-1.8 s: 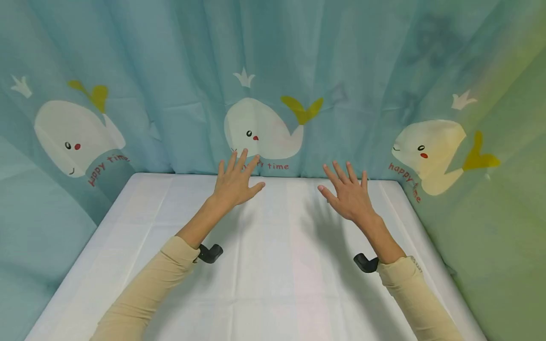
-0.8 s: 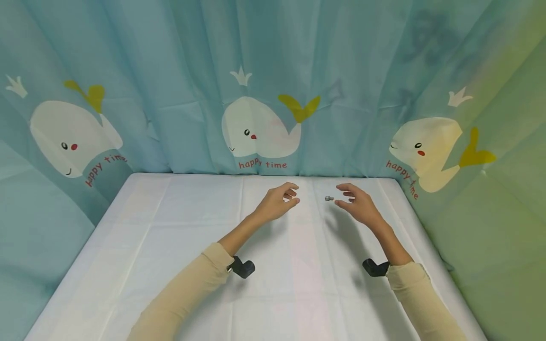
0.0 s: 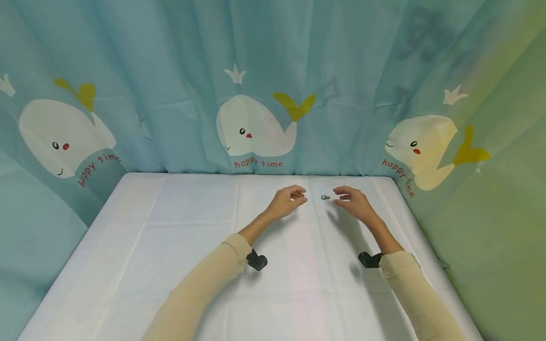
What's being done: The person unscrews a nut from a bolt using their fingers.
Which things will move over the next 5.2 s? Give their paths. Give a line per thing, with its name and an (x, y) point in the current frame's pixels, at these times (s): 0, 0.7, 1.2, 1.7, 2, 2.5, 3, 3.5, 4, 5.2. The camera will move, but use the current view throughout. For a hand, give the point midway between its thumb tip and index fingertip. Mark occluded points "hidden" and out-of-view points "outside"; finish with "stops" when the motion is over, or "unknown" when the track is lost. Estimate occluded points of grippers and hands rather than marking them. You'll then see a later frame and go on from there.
small metal bolt with nut: (325, 197) (325, 197) (325, 197) (326, 197) (326, 196) (327, 198) (326, 196) (326, 193) (324, 193) (303, 191)
left hand: (307, 196) (319, 198) (321, 196) (324, 196) (325, 196) (325, 198) (325, 196) (324, 193) (321, 193) (301, 192)
right hand: (334, 196) (333, 196) (331, 198) (330, 198) (330, 198) (330, 198) (329, 196) (328, 194) (325, 193) (306, 191)

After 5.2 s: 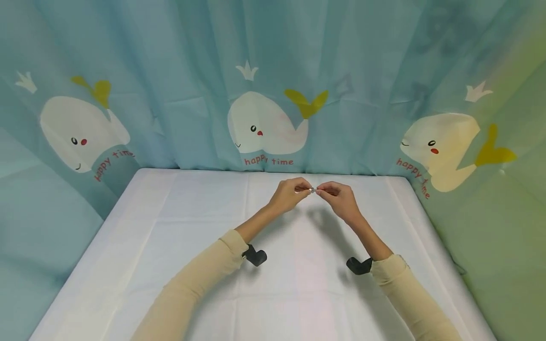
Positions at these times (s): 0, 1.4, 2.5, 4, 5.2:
small metal bolt with nut: (313, 190) (286, 187) (278, 190) stops
left hand: (312, 191) (284, 189) (277, 190) stops
right hand: (317, 191) (290, 188) (278, 189) stops

